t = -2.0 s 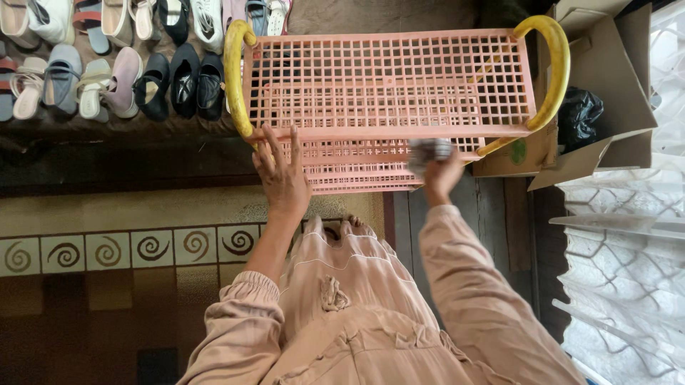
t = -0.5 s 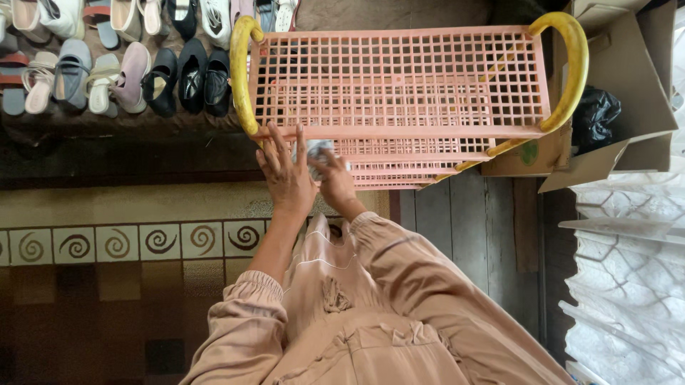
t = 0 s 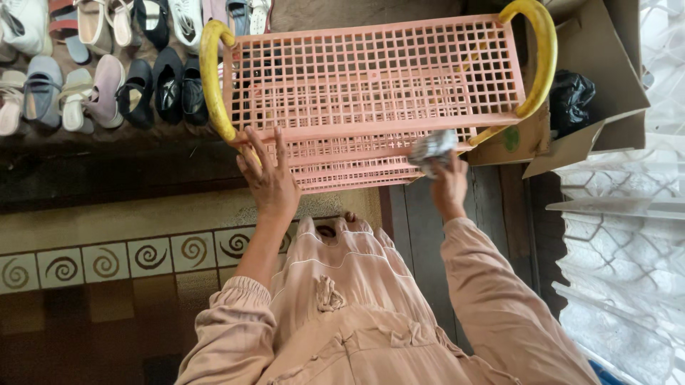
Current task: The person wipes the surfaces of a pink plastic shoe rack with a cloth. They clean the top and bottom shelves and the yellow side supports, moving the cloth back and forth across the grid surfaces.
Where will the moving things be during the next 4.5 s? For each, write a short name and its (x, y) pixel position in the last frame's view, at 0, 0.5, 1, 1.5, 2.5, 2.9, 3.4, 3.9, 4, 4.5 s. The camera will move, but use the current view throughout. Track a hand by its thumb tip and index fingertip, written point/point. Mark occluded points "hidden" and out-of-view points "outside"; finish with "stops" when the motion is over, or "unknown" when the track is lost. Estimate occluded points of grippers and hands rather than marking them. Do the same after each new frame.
blue-white checked cloth: (432, 150) (455, 160) (534, 127) (488, 137) (450, 146) (345, 149) (315, 139) (278, 154) (270, 143) (296, 173)
pink plastic shoe rack with yellow handles: (372, 89) (374, 90) (371, 86) (372, 85) (367, 92) (364, 90) (358, 86) (359, 92) stops
left hand: (289, 175)/(276, 129) (288, 174)/(275, 129) (286, 175)/(272, 127) (286, 174)/(271, 127) (277, 169)/(263, 124) (256, 168)/(245, 123) (246, 162)/(242, 119) (244, 159)/(246, 119) (245, 160)/(246, 120) (250, 163)/(245, 119)
right hand: (439, 177)/(431, 162) (448, 164)/(453, 155) (501, 147)/(538, 127) (482, 139)/(491, 126) (433, 170)/(446, 138) (356, 176)/(342, 153) (316, 172)/(304, 144) (274, 188)/(262, 163) (263, 184)/(256, 161) (303, 175)/(296, 172)

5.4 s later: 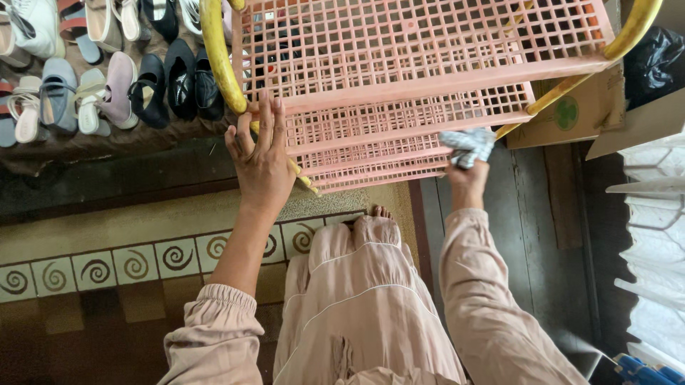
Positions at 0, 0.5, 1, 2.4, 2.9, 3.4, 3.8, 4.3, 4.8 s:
blue-white checked cloth: (468, 144) (351, 166) (479, 148) (383, 155) (464, 141) (385, 159) (405, 155) (420, 154) (320, 169)
pink plastic shoe rack with yellow handles: (415, 58) (417, 62) (407, 67) (410, 74) (413, 80) (412, 83) (412, 86) (405, 84) (403, 90)
left hand: (278, 151)/(276, 101) (278, 152)/(278, 103) (276, 151)/(274, 104) (278, 138)/(270, 96) (309, 157)/(282, 112) (297, 172)/(288, 138) (304, 180)/(291, 142) (298, 180)/(286, 141) (300, 179)/(281, 142)
right hand: (472, 140)/(468, 131) (370, 166)/(368, 162) (458, 167)/(475, 148) (398, 182)/(379, 164) (452, 167)/(453, 142) (407, 185)/(387, 167) (409, 180)/(400, 156) (427, 171)/(422, 151) (345, 192)/(322, 169)

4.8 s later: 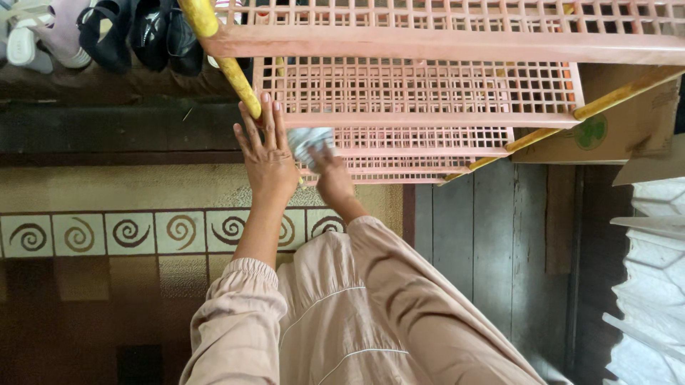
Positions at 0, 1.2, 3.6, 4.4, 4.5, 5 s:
blue-white checked cloth: (310, 144) (451, 146) (333, 157) (381, 144) (346, 154) (472, 146)
left hand: (288, 150)/(272, 101) (294, 151)/(271, 98) (292, 151)/(267, 100) (283, 142)/(264, 99) (288, 142)/(263, 98) (293, 146)/(298, 110)
right hand: (334, 175)/(313, 145) (461, 171)/(473, 143) (353, 169)/(334, 156) (390, 171)/(386, 148) (361, 172)/(343, 154) (470, 176)/(476, 145)

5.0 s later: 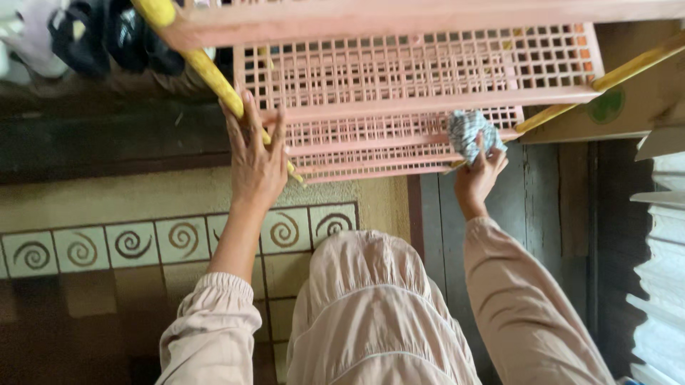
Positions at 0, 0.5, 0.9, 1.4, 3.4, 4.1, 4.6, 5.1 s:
blue-white checked cloth: (473, 135) (388, 144) (497, 143) (394, 162) (362, 165) (456, 158) (337, 171) (431, 160)
pink plastic shoe rack with yellow handles: (417, 52) (424, 25) (418, 34) (416, 54) (415, 75) (411, 75) (412, 79) (406, 81)
left hand: (283, 146)/(284, 108) (284, 156)/(284, 105) (285, 153)/(282, 106) (281, 146)/(280, 102) (280, 138)/(271, 110) (277, 140)/(265, 107) (273, 139)/(268, 106) (266, 132)/(260, 104)
right hand: (473, 166)/(477, 134) (402, 163)/(387, 142) (483, 173)/(498, 150) (397, 171)/(396, 160) (367, 177)/(354, 162) (440, 173)/(461, 150) (347, 187)/(327, 171) (422, 178)/(423, 150)

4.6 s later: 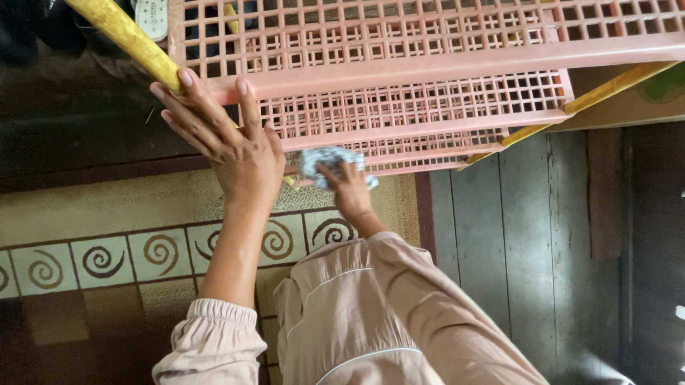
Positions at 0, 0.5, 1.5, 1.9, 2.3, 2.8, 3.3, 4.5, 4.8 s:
blue-white checked cloth: (331, 166) (435, 148) (362, 180) (360, 180) (444, 169) (367, 185) (410, 176) (376, 166) (489, 141)
pink plastic shoe rack with yellow handles: (420, 45) (412, 49) (419, 55) (420, 53) (414, 59) (414, 62) (410, 63) (421, 44) (419, 30)
left hand: (253, 129)/(240, 84) (243, 120)/(230, 81) (240, 115)/(203, 58) (241, 116)/(199, 59) (244, 118)/(197, 64) (246, 124)/(195, 67) (245, 127)/(195, 82) (281, 149)/(255, 78) (283, 154)/(256, 83)
right hand: (343, 182)/(320, 166) (425, 169)/(426, 138) (359, 194)/(355, 176) (366, 190)/(354, 178) (433, 168)/(439, 157) (379, 198)/(358, 188) (399, 176)/(397, 172) (395, 163)/(381, 161) (474, 147)/(492, 133)

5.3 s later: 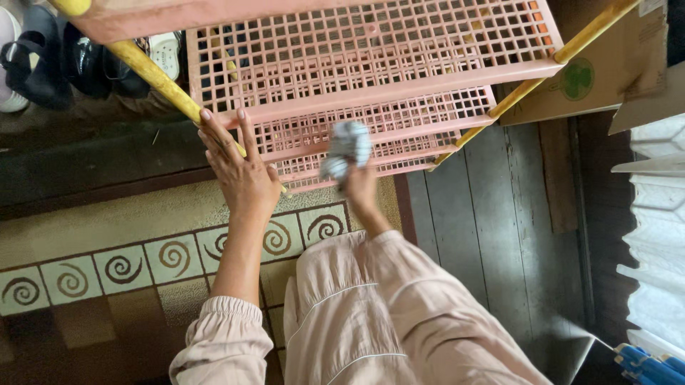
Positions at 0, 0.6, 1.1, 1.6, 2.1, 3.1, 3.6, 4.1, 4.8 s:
blue-white checked cloth: (347, 150) (340, 141) (463, 96) (371, 113) (369, 94) (376, 135) (514, 139) (481, 46) (444, 46)
pink plastic shoe rack with yellow handles: (372, 49) (374, 27) outside outside outside outside (379, 2) (373, 29) (387, 63)
left hand: (266, 164)/(239, 109) (268, 170)/(241, 111) (271, 170)/(245, 107) (271, 174)/(242, 108) (277, 182)/(237, 116) (314, 180)/(285, 131) (278, 177)/(243, 106) (284, 209)/(247, 142) (290, 245)/(265, 183)
right hand: (353, 161)/(349, 153) (345, 159)/(341, 152) (438, 101)/(471, 89) (398, 138)/(395, 106) (368, 116)/(354, 116) (379, 162)/(367, 126) (512, 149)/(508, 138) (478, 113)/(463, 72) (448, 98)/(430, 84)

